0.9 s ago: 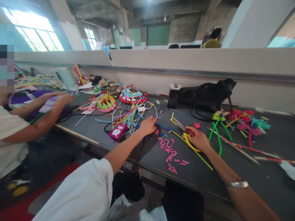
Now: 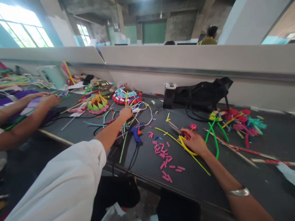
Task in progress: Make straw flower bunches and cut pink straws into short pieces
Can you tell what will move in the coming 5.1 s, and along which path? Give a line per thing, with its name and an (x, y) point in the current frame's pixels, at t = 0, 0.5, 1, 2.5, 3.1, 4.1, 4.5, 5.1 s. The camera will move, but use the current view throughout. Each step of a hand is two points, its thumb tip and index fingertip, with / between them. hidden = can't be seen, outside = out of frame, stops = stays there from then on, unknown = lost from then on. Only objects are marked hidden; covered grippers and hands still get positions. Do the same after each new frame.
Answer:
scissors with red and yellow handles: (180, 132) (180, 132) (181, 133) (187, 128) (194, 127) (189, 128) (188, 128) (183, 132)
blue pipe cleaner straw: (136, 109) (133, 98) (130, 84) (164, 112) stops
blue pipe cleaner straw: hidden hidden (116, 92) (149, 113) stops
long yellow pipe cleaner straw: (185, 148) (185, 148) (185, 148) (189, 149) (172, 123) (173, 127) (163, 125) (163, 125)
short pink straw piece: hidden hidden hidden hidden hidden hidden (168, 143) (170, 122)
left hand: (132, 115)/(131, 112) (134, 109)/(131, 109) (125, 92)/(119, 93) (164, 130)/(164, 132) (154, 120)/(155, 118) (156, 128)/(159, 128) (167, 142)/(168, 143) (170, 125)/(169, 126)
right hand: (180, 138)/(181, 132) (180, 138)/(181, 132) (181, 138)/(181, 132) (184, 133)/(187, 128) (189, 129)/(193, 125) (186, 130)/(190, 125) (184, 131)/(188, 126) (179, 135)/(182, 127)

